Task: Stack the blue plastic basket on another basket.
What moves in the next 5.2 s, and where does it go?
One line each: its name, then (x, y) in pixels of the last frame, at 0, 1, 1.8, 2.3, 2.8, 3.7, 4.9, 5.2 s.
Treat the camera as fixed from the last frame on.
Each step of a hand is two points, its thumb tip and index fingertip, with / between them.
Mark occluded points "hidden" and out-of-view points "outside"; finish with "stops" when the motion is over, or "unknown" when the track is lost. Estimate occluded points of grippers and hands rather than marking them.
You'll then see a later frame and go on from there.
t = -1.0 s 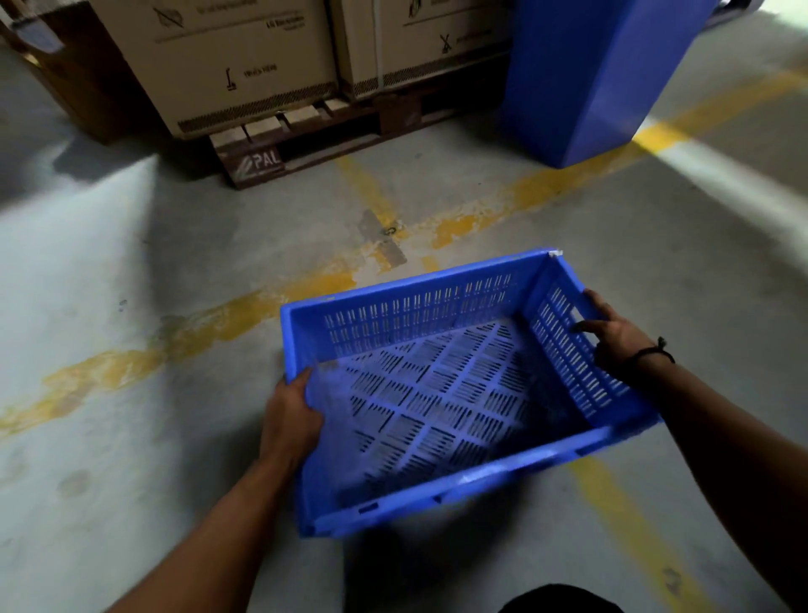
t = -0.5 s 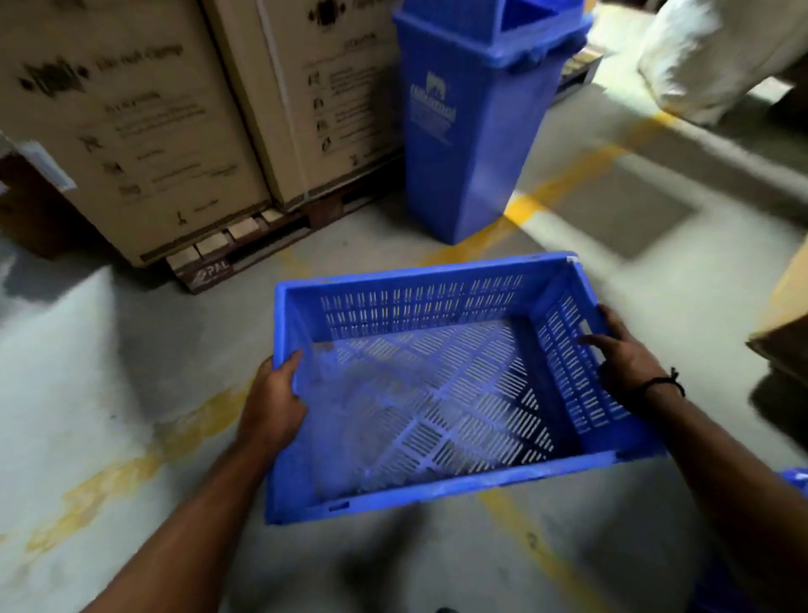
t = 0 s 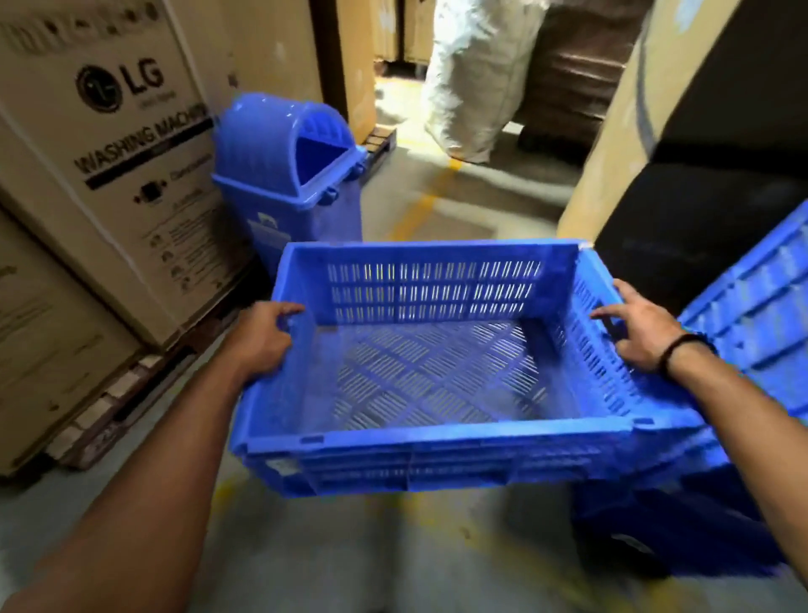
blue plastic basket: (448, 364) outside outside outside outside outside outside outside
left hand: (276, 338)/(301, 308) (721, 126)/(759, 128) outside outside outside outside outside outside
right hand: (628, 344)/(597, 322) outside outside outside outside outside outside outside

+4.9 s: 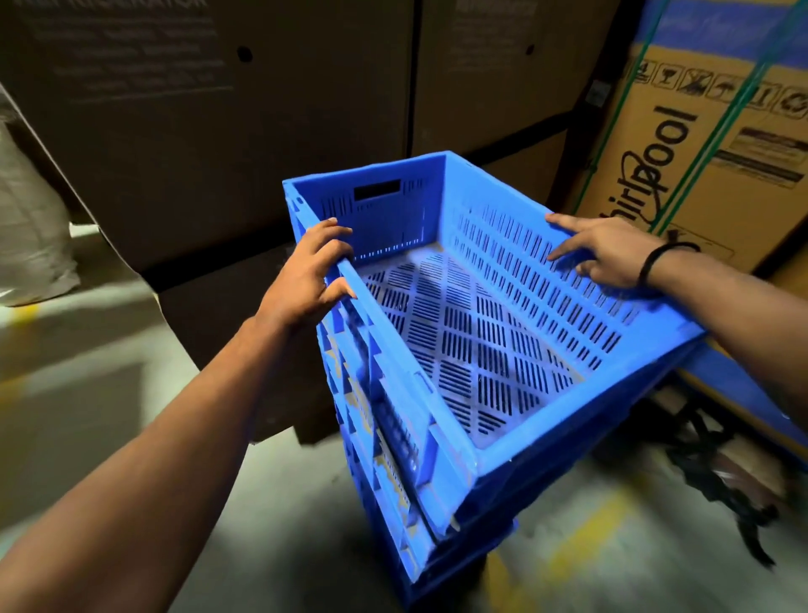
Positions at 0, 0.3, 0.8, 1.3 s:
blue plastic basket: (470, 329) (469, 326) (473, 331) (485, 344)
left hand: (363, 277)/(350, 260) (363, 285)/(352, 259) (347, 268)/(338, 225) (305, 411)/(285, 316)
right hand: (587, 264)/(551, 256) (588, 264)/(547, 258) (552, 274)/(541, 242) (486, 327)/(467, 270)

